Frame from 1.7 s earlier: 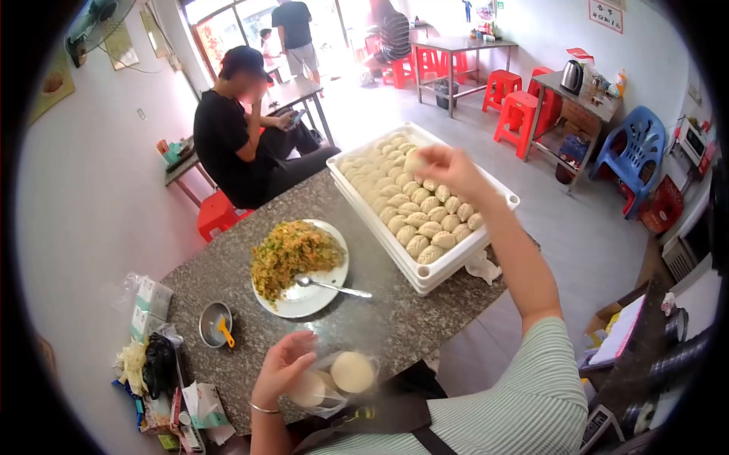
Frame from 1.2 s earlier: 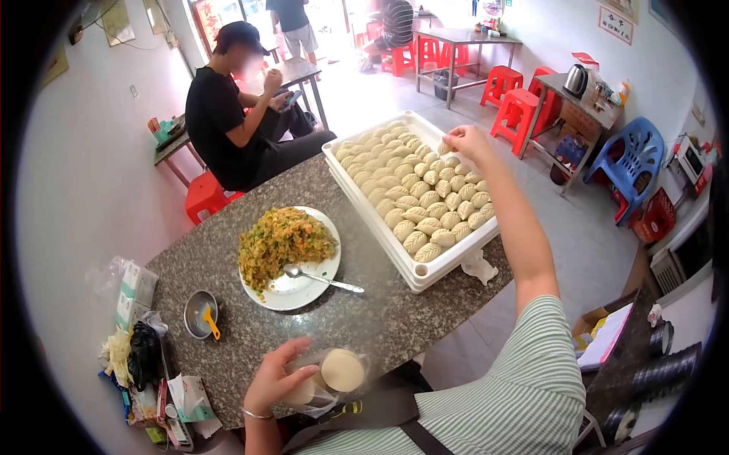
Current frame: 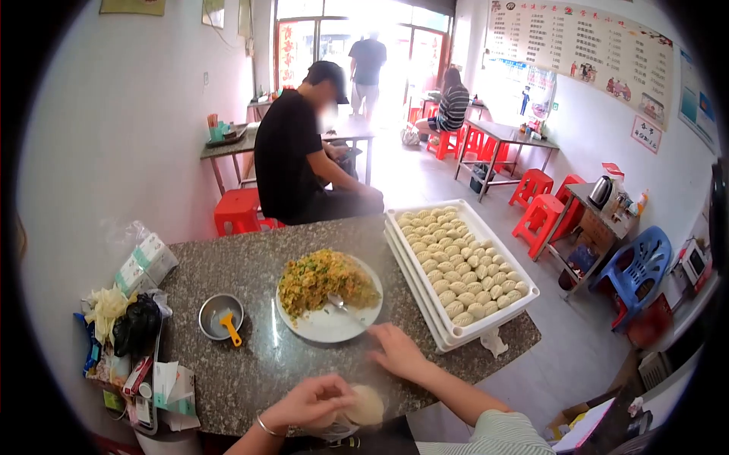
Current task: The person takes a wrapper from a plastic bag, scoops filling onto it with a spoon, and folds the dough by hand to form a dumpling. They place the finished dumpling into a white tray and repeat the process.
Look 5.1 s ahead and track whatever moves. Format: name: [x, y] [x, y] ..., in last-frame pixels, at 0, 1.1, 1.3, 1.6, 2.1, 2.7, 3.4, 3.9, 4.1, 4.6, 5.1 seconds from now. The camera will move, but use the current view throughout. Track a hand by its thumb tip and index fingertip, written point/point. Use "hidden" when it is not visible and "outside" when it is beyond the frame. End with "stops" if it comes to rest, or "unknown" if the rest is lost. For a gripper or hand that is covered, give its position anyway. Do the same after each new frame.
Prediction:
metal spoon: [354, 317] [352, 309] [351, 317] [347, 331] [346, 338] [327, 346] [328, 331] [328, 331] [328, 331] hidden hidden
round dumpling wrapper: [363, 405] [290, 361] [298, 356] [308, 348] [311, 347] [295, 343] [322, 320] [316, 322] [309, 320] [312, 324] [316, 327]
left hand: [348, 402]/[353, 396] [278, 356]/[287, 348] [282, 352]/[293, 346] [290, 342]/[307, 338] [293, 337]/[307, 331] [277, 335]/[296, 329] [313, 328]/[314, 313] [308, 331]/[307, 321] [303, 329]/[304, 321] [305, 330]/[306, 323] [307, 332]/[307, 324]
right hand: [371, 354]/[371, 330] [367, 323]/[361, 312] [365, 332]/[360, 322] [364, 348]/[357, 339] [363, 357]/[357, 345] [356, 362]/[345, 350] [332, 325]/[331, 317] [323, 321]/[323, 317] [314, 320]/[316, 317] [315, 320]/[317, 319] [318, 321]/[322, 321]

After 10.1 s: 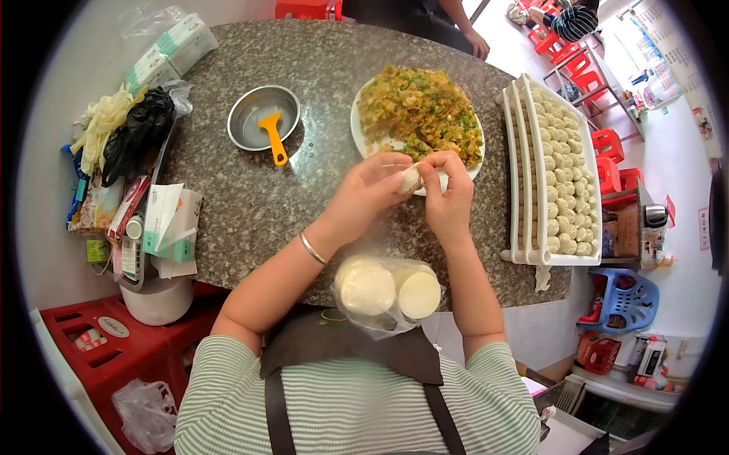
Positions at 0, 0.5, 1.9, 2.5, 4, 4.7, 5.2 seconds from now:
metal spoon: hidden [432, 193] [432, 193] [432, 182] [414, 200] [401, 198] [394, 195]
round dumpling wrapper: [419, 295] [419, 295] [434, 318] [361, 202] [376, 185] [358, 183] [359, 178]
left hand: [400, 172]/[410, 164] [394, 169]/[415, 169] [439, 308]/[438, 306] [350, 190]/[364, 177] [357, 170]/[380, 166] [338, 166]/[361, 164] [340, 162]/[363, 159]
right hand: [421, 164]/[424, 168] [428, 168]/[426, 156] [553, 175]/[561, 152] [452, 211]/[446, 191] [433, 229]/[428, 209] [431, 226]/[422, 208] [421, 222]/[413, 203]

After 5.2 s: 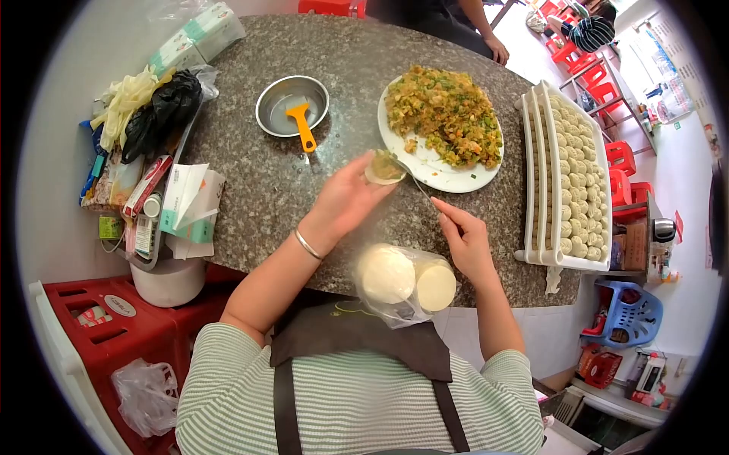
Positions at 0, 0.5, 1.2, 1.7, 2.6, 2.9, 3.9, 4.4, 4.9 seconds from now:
metal spoon: [419, 187] [424, 189] [472, 173] stops
round dumpling wrapper: [385, 169] [385, 171] [443, 158] [434, 155] [432, 161] [438, 164] [445, 169] stops
left hand: [369, 152]/[390, 151] [373, 152]/[392, 150] [431, 167]/[432, 146] [425, 164]/[432, 151] [425, 167]/[422, 151] [427, 173]/[430, 161] [433, 170]/[439, 158] [432, 172]/[434, 165] [430, 170]/[434, 156]
right hand: [442, 216]/[436, 197] [448, 222]/[439, 203] [454, 167]/[452, 159] [445, 158]/[443, 154] [444, 164]/[446, 163] [448, 162]/[449, 162] stops

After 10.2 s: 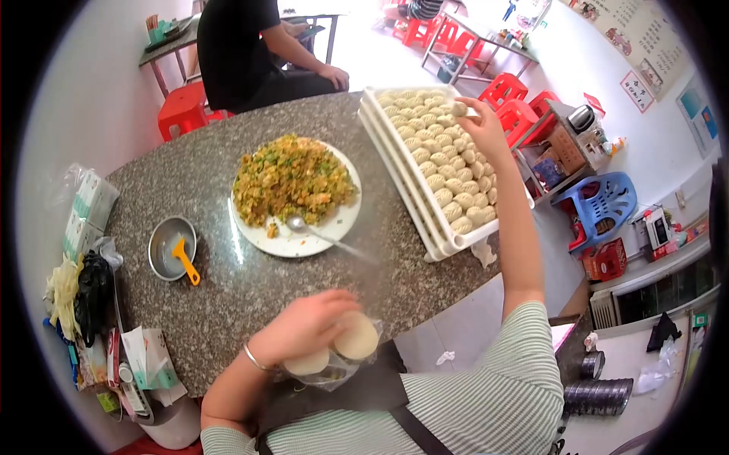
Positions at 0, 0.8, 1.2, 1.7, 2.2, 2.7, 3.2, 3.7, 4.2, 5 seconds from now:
metal spoon: [330, 240] [330, 240] [331, 223] [323, 230] [321, 249] [320, 248] [307, 261] [317, 232] hidden hidden
round dumpling wrapper: [357, 337] [362, 350] [263, 284] [287, 270] [276, 268] [270, 268] [266, 266] [277, 232] [281, 235] [280, 245]
left hand: [347, 323]/[359, 308] [350, 339]/[350, 337] [254, 293]/[256, 269] [267, 270]/[282, 256] [256, 261]/[274, 247] [248, 260]/[267, 249] [243, 261]/[262, 249] [278, 241]/[272, 214] [272, 251]/[270, 234] [274, 254]/[275, 241]
right hand: [458, 119]/[457, 101] [382, 214]/[373, 201] [350, 249]/[341, 236] [339, 253]/[329, 241] [347, 272]/[336, 259] [345, 268]/[334, 255] [334, 280]/[317, 269] [325, 239]/[320, 228] [293, 233]/[291, 229] [287, 240]/[285, 235]

